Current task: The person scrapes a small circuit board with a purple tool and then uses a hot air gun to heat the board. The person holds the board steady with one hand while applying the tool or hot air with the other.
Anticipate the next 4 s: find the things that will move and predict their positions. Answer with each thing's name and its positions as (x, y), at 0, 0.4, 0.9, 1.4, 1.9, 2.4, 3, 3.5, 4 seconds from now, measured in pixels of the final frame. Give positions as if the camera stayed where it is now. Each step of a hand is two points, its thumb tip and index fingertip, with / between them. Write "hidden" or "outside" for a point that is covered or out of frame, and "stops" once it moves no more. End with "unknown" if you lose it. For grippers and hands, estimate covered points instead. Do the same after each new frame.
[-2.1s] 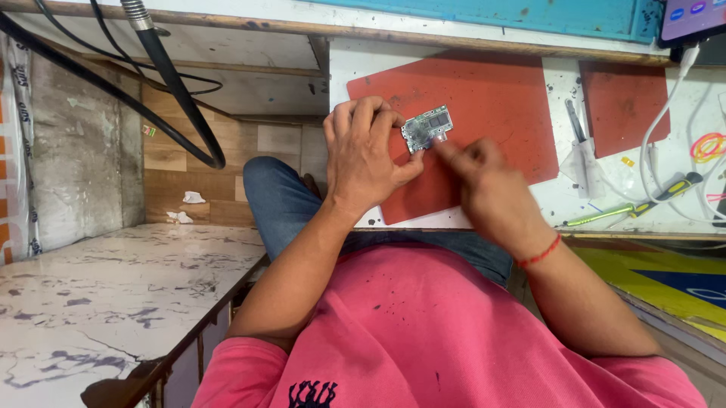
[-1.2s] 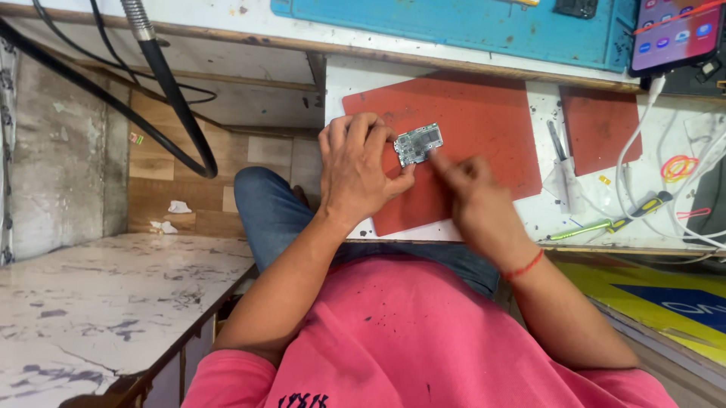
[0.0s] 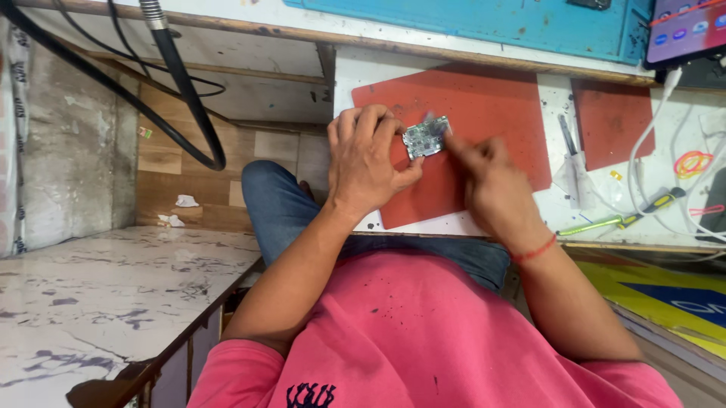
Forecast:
purple toothbrush: (438, 128) (424, 146) (426, 139) (436, 132) (440, 123) (443, 115) (423, 147) (422, 143) (437, 135)
right hand: (474, 171)/(447, 138) (461, 182)/(429, 149) (466, 176)/(434, 145) (473, 179)/(445, 140) (474, 166)/(451, 133) (473, 163)/(452, 127) (460, 189)/(431, 150) (457, 178)/(427, 142) (471, 178)/(445, 142)

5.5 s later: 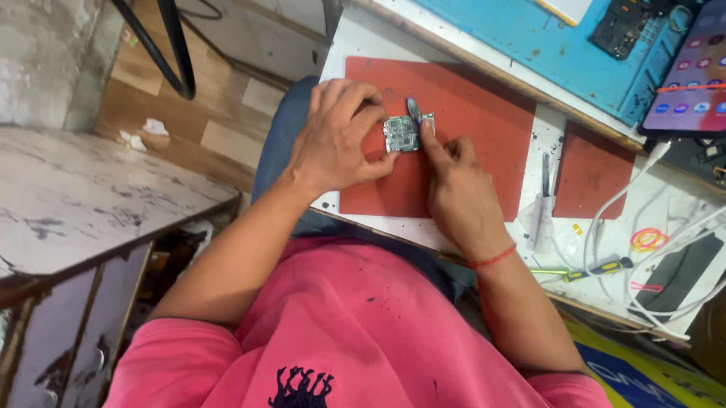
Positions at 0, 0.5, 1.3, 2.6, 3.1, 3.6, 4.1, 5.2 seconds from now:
purple toothbrush: (416, 116) (414, 126) (424, 132) (440, 149) (451, 140) (470, 143) (442, 143) (458, 138)
small circuit board: (408, 133) (401, 129) (426, 122) (424, 148) (427, 149) (430, 144) (427, 146) (431, 151)
left hand: (394, 156)/(384, 120) (387, 152)/(376, 120) (405, 148)/(398, 110) (403, 168)/(394, 133) (405, 170)/(397, 137) (406, 169)/(399, 136) stops
right hand: (444, 180)/(428, 137) (457, 179)/(427, 140) (452, 186)/(437, 145) (462, 199)/(447, 157) (472, 198)/(458, 157) (479, 194)/(470, 154) (466, 202)/(452, 158) (467, 199)/(454, 156)

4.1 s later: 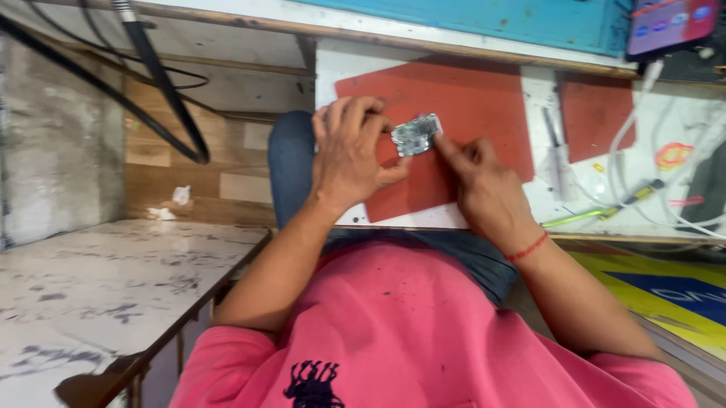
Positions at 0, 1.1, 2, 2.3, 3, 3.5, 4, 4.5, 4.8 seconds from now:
purple toothbrush: (430, 127) (443, 118) (413, 128) (435, 125) (434, 112) (423, 107) (430, 137) (421, 155) (410, 164)
small circuit board: (416, 135) (422, 138) (421, 136) (418, 132) (416, 126) (416, 121) (417, 138) (418, 151) (417, 154)
right hand: (470, 175)/(443, 139) (470, 172)/(445, 136) (447, 183)/(422, 142) (458, 183)/(438, 144) (460, 169)/(439, 130) (458, 172)/(437, 132) (453, 184)/(429, 147) (454, 186)/(430, 147) (455, 180)/(428, 144)

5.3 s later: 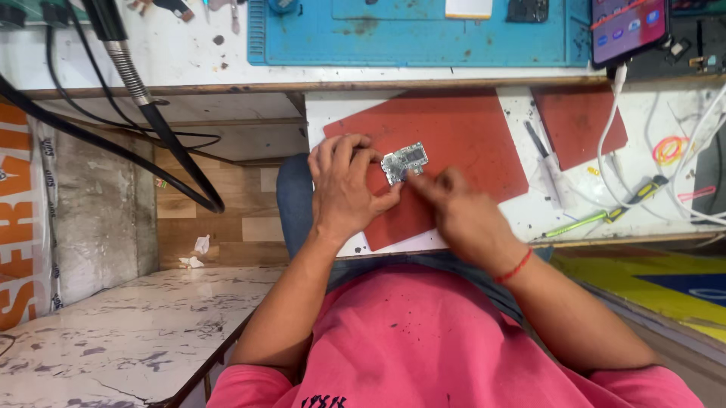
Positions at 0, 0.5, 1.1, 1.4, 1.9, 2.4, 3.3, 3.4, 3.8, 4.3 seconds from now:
purple toothbrush: (404, 171) (409, 154) (397, 169) (404, 155) (405, 144) (413, 141) (406, 162) (407, 180) (417, 168) (409, 149)
right hand: (445, 195)/(416, 164) (445, 188)/(418, 154) (445, 197)/(412, 163) (441, 184)/(415, 155) (438, 184)/(409, 154) (447, 191)/(415, 162) (449, 205)/(421, 172) (448, 205)/(419, 169) (445, 184)/(419, 150) (443, 181)/(418, 146)

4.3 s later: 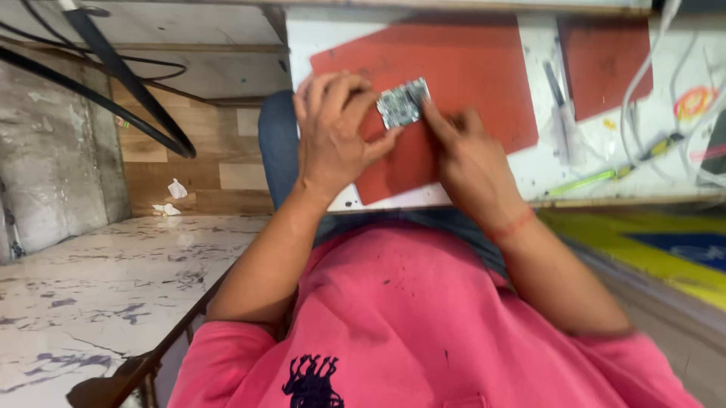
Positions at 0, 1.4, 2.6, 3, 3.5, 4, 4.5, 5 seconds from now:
purple toothbrush: (419, 99) (419, 111) (394, 120) (407, 94) (397, 116) (409, 114) (393, 129) (394, 122)
left hand: (398, 129)/(378, 95) (396, 134)/(378, 97) (391, 136)/(375, 100) (390, 136)/(371, 105) (393, 142)/(375, 107) (397, 134)/(378, 93) (391, 144)/(375, 112) (392, 135)/(376, 104)
right hand: (454, 138)/(429, 96) (451, 141)/(424, 103) (441, 148)/(409, 110) (439, 144)/(412, 106) (438, 150)/(409, 113) (442, 150)/(405, 114) (439, 153)/(407, 118) (431, 148)/(400, 107)

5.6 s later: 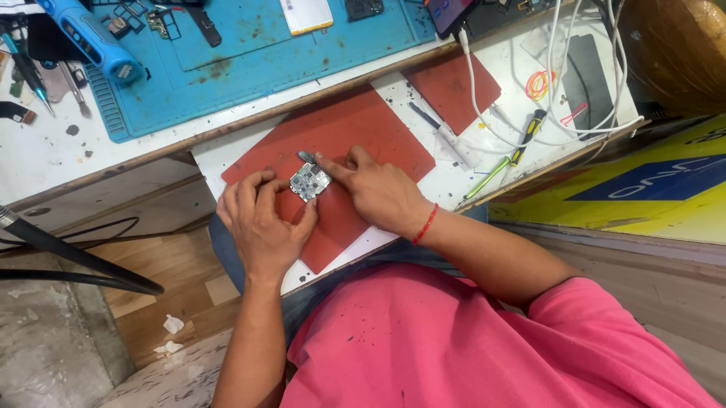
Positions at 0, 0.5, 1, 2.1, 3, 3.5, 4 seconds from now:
purple toothbrush: (311, 159) (313, 159) (312, 159) (311, 171) (313, 185) (316, 178) (315, 187)
left hand: (313, 206)/(287, 189) (313, 206)/(286, 186) (314, 205)/(288, 188) (315, 202)/(288, 188) (313, 205)/(280, 178) (307, 205)/(276, 184) (308, 208)/(273, 181)
right hand: (356, 196)/(319, 170) (353, 198)/(317, 169) (357, 191)/(321, 166) (355, 192)/(317, 172) (358, 194)/(320, 177) (361, 194)/(322, 176) (346, 203)/(308, 184)

